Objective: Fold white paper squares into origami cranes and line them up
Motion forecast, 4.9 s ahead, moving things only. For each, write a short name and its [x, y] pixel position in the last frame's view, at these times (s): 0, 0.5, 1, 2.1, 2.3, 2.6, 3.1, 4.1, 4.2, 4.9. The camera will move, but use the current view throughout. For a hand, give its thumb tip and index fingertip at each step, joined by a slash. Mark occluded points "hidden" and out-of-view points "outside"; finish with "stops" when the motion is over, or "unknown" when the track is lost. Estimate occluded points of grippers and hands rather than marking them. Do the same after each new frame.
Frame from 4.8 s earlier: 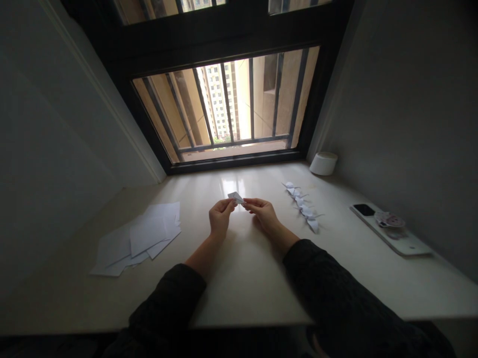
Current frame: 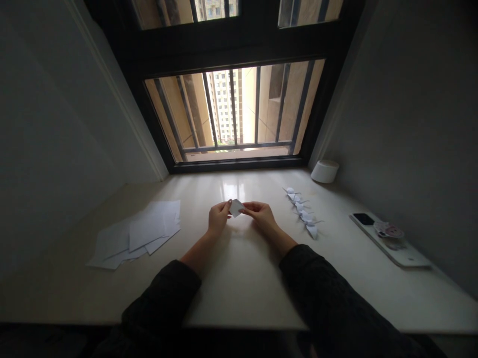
left hand: [232, 200]/[236, 206] [238, 204]/[238, 198] [242, 210]/[237, 193] [245, 212]/[241, 196] [244, 212]/[241, 196] [241, 208]/[238, 195] [245, 212]/[245, 203] [236, 216]/[238, 211] [237, 214]/[240, 209] [239, 213]/[237, 209]
right hand: [242, 211]/[241, 205] [246, 203]/[247, 207] [243, 206]/[243, 209] [245, 204]/[246, 207] [247, 202]/[248, 206] [248, 202]/[245, 197] [247, 206]/[243, 202] stops

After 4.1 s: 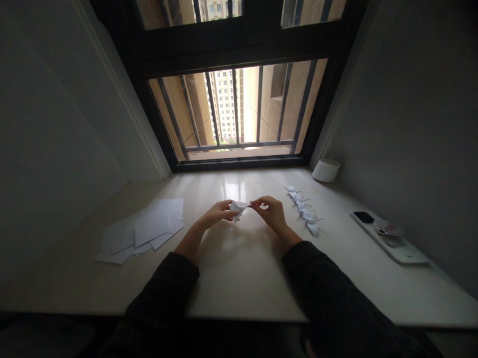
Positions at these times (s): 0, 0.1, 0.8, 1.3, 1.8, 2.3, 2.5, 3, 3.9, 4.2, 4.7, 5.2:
left hand: [238, 213]/[241, 208] [239, 211]/[242, 206] [242, 211]/[239, 207] [240, 208]/[240, 206] [241, 209]/[239, 200] [239, 204]/[240, 196] [241, 208]/[243, 196] [241, 209]/[242, 196] [243, 208]/[245, 203] [243, 206]/[245, 202] [246, 210]/[244, 199] [245, 209]/[248, 205]
right hand: [250, 205]/[251, 203] [250, 205]/[252, 203] [250, 204]/[250, 203] [247, 208]/[243, 203] [251, 205]/[246, 204] [249, 202]/[245, 195] [245, 206]/[244, 199] [245, 208]/[243, 200] [247, 205]/[246, 200] stops

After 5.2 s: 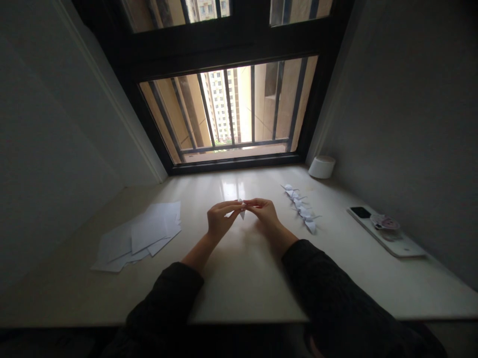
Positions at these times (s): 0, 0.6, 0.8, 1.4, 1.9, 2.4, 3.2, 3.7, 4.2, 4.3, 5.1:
left hand: [242, 210]/[244, 206] [239, 205]/[240, 202] [240, 205]/[241, 204] [240, 206]/[242, 204] [241, 206]/[242, 204] [238, 206]/[238, 202] [242, 207]/[242, 207] [240, 205]/[242, 209] [238, 203]/[239, 206] stops
right hand: [244, 206]/[244, 202] [245, 204]/[246, 203] [245, 205]/[243, 200] [243, 208]/[238, 202] [245, 207]/[243, 202] [245, 205]/[242, 200] [244, 205]/[244, 201] [243, 206]/[241, 203] [244, 204]/[242, 208] [244, 203]/[242, 208] [240, 206]/[239, 212]

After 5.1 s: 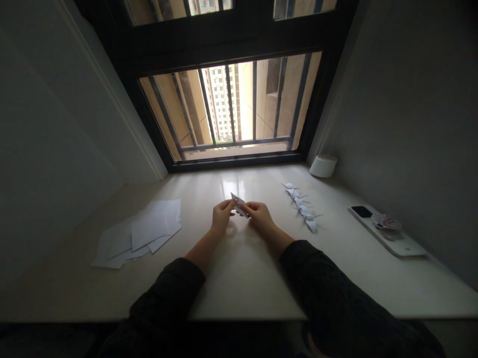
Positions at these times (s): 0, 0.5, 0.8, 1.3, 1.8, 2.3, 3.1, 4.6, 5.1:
left hand: [236, 200]/[239, 202] [237, 200]/[239, 200] [234, 200]/[237, 198] [230, 197]/[235, 198] [226, 194]/[230, 196] [232, 197]/[234, 200] [236, 200]/[238, 201] [232, 197]/[235, 200] [235, 196]/[233, 191]
right hand: [240, 204]/[239, 210] [240, 207]/[238, 211] [239, 208]/[238, 211] [237, 209]/[236, 213] [241, 205]/[239, 211] [237, 210]/[237, 205] [241, 208]/[240, 200] [239, 210]/[240, 202] [244, 203]/[243, 202]

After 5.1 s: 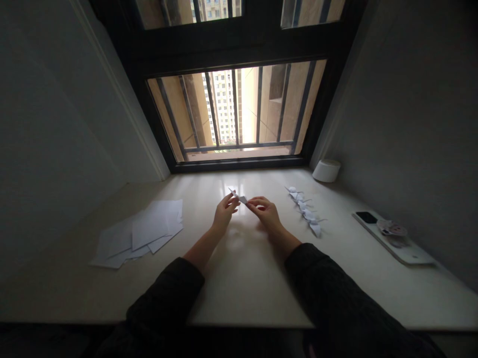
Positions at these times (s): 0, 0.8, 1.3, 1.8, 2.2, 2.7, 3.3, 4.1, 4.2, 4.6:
partly folded white origami paper: [240, 198] [239, 199] [239, 199] [238, 198] [237, 201] [236, 203] [237, 204] [244, 211] [245, 211] [243, 207]
left hand: [239, 198]/[237, 192] [242, 204]/[240, 193] [242, 204]/[240, 193] [239, 201]/[235, 190] [232, 195]/[237, 194] [232, 196]/[236, 195] [233, 196]/[237, 196] [243, 201]/[247, 201] [243, 201]/[246, 199] [250, 211]/[245, 195]

